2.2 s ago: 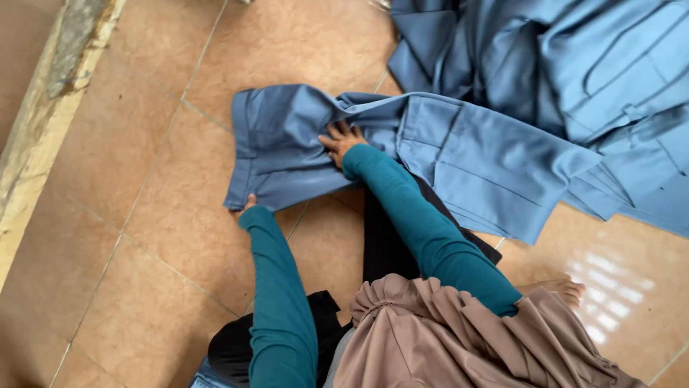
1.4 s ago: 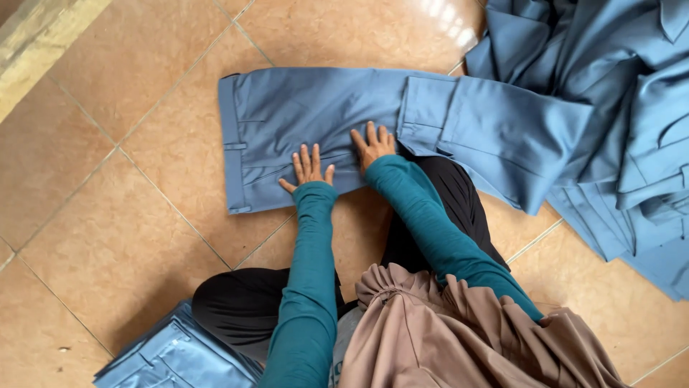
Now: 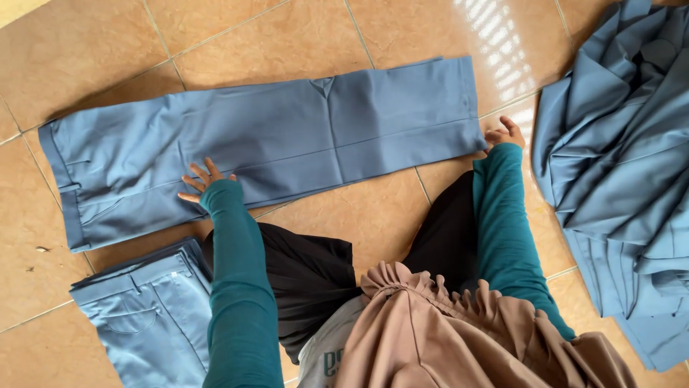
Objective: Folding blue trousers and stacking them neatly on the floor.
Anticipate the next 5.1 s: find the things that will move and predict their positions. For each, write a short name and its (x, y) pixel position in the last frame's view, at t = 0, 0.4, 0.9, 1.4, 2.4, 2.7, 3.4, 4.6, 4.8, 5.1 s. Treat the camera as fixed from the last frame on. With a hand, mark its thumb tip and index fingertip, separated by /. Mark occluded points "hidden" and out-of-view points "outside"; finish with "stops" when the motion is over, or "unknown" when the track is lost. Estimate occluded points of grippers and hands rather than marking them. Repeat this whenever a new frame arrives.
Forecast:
blue trousers: (264, 142) (266, 143) (266, 143) (267, 144) (286, 139) (288, 140) (289, 143) (274, 146) stops
left hand: (231, 176)/(206, 159) (350, 162)/(335, 134) (345, 164)/(334, 141) (342, 167)/(333, 141) (343, 182)/(341, 172) (341, 178)/(337, 177) (351, 175)/(347, 170) (332, 101)/(323, 78) (339, 104)/(326, 78) (385, 155)/(377, 132)
right hand: (484, 132)/(504, 116) (469, 123)/(479, 118) (452, 102)/(458, 100) (462, 123)/(471, 111) (493, 120)/(505, 124) (492, 126)/(503, 129) (488, 127)/(504, 125) (447, 85)/(456, 63) (449, 83)/(467, 63) (397, 133)/(401, 112)

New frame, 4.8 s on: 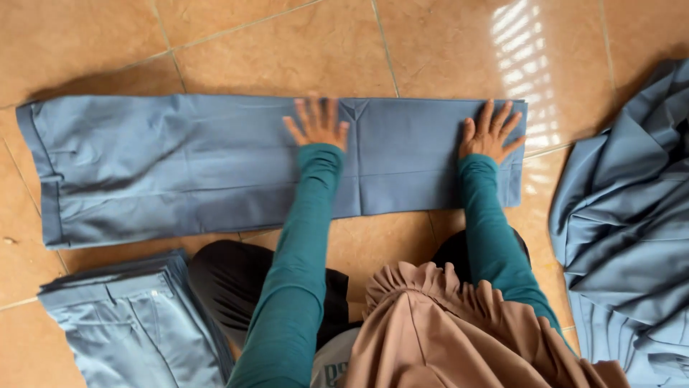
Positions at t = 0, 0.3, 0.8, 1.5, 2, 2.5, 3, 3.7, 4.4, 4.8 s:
blue trousers: (264, 164) (264, 165) (253, 153) (237, 157) (279, 167) (255, 169) (255, 161) (267, 171) (260, 168) (253, 169)
left hand: (345, 124)/(334, 97) (387, 187)/(382, 162) (360, 213)/(352, 189) (372, 212)/(367, 187) (412, 232)/(417, 211) (300, 175)/(290, 178) (252, 178)/(260, 179) (319, 209)/(307, 186) (345, 200)/(341, 177) (344, 200)/(341, 176)
right hand: (467, 120)/(490, 101) (403, 166)/(411, 144) (484, 151)/(502, 137) (567, 378)/outside (526, 199)/(546, 162) (363, 209)/(365, 198) (399, 200)/(411, 184) (444, 176)/(456, 159) (406, 161)/(425, 141) (385, 150)/(392, 125)

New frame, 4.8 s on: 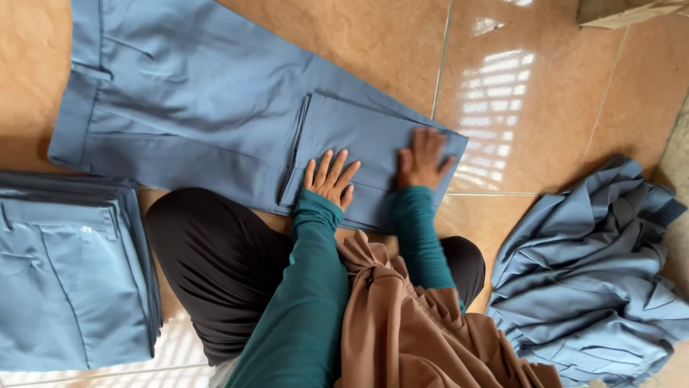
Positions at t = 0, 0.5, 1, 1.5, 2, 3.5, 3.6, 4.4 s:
blue trousers: (258, 119) (257, 125) (255, 130) (256, 127) (278, 127) (300, 134) (298, 133) (294, 111)
left hand: (351, 187)/(360, 164) (353, 186)/(361, 163) (353, 186)/(361, 164) (351, 184)/(360, 162) (368, 194)/(375, 171) (353, 147)/(346, 119) (343, 158)/(332, 132) (318, 192)/(309, 169)
right hand: (403, 150)/(420, 129) (372, 138)/(389, 115) (379, 162)/(394, 143) (407, 188)/(428, 173) (412, 189)/(435, 177) (417, 192)/(439, 178) (418, 191)/(440, 177) (445, 186)/(471, 176)

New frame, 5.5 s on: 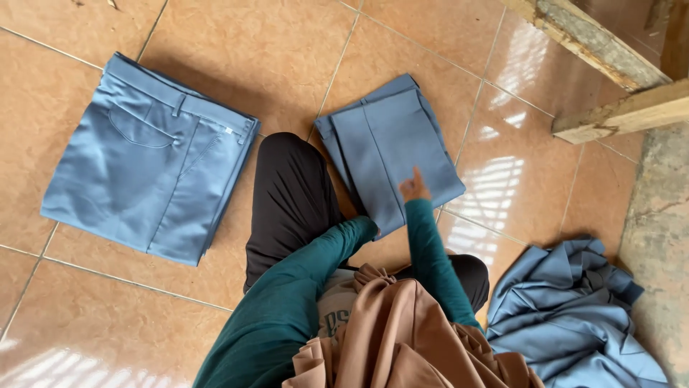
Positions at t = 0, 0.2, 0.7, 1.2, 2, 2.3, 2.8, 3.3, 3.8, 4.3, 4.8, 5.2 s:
blue trousers: (390, 153) (392, 147) (413, 157) (408, 157) (407, 161) (408, 157) (405, 157) (405, 153) (407, 152) (405, 153) (403, 159) (405, 162)
left hand: (392, 233)/(378, 223) (396, 247)/(386, 241) (358, 154)/(344, 140) (343, 155)/(333, 151) (383, 181)/(389, 161) (381, 180)/(390, 160) (384, 176)/(391, 156) (387, 173)/(393, 154) (383, 176)/(390, 155) (383, 177)/(390, 156) (346, 161)/(332, 132) (358, 171)/(334, 150)
right hand: (403, 184)/(416, 166) (390, 211)/(401, 188) (422, 217)/(428, 192) (420, 218)/(428, 196) (391, 196)/(399, 180) (413, 181)/(431, 171) (449, 155)/(463, 151) (439, 153)/(452, 145) (411, 186)/(430, 178) (420, 196)/(437, 190) (420, 198)/(437, 190) (390, 227)/(420, 199)

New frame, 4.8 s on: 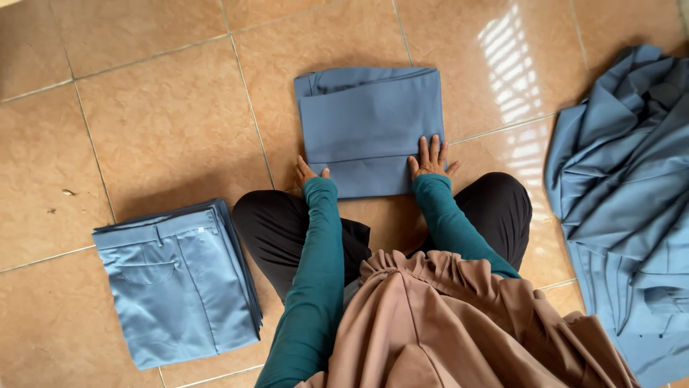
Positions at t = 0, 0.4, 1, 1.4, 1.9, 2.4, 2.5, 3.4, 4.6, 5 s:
blue trousers: (371, 131) (373, 137) (330, 167) (379, 130) (382, 132) (387, 133) (387, 134) (387, 129) (368, 137) (264, 148)
left hand: (327, 169)/(297, 155) (342, 171)/(312, 166) (371, 178)/(341, 164) (352, 141)/(336, 125) (327, 164)/(315, 158) (391, 183)/(389, 160) (384, 184)/(382, 163) (355, 131)/(348, 111) (337, 128)/(321, 129) (219, 146)/(195, 145)
right hand: (410, 158)/(422, 138) (397, 208)/(407, 163) (391, 197)/(390, 175) (408, 172)/(419, 171) (417, 181)/(434, 162) (399, 176)/(408, 154) (397, 179)/(408, 158) (415, 141)/(424, 122) (407, 134)/(421, 130) (313, 146)/(319, 129)

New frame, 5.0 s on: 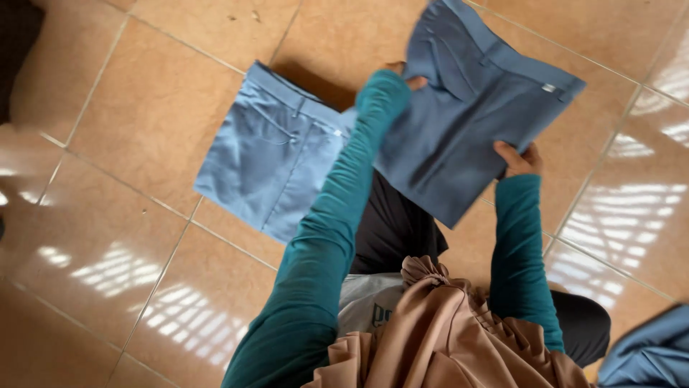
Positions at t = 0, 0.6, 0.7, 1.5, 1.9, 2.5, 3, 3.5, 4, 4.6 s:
blue trousers: (468, 111) (276, 156) (274, 158) (274, 158) (274, 158) (274, 158) (274, 158) (274, 158) (274, 158) hidden
left hand: (425, 78)/(399, 61) (244, 133)/(196, 112) (260, 131)/(214, 110) (343, 145)/(339, 121) (345, 136)/(338, 113) (368, 126)/(363, 103) (473, 155)/(478, 132) (512, 179)/(518, 157) (585, 225)/(595, 206) (605, 383)/(622, 377)
right hand: (495, 143)/(509, 135) (326, 197)/(332, 181) (330, 201)/(333, 188) (346, 144)/(343, 122) (351, 134)/(350, 112) (382, 130)/(386, 108) (480, 163)/(498, 147) (522, 190)/(546, 177) (585, 242)/(610, 240) outside

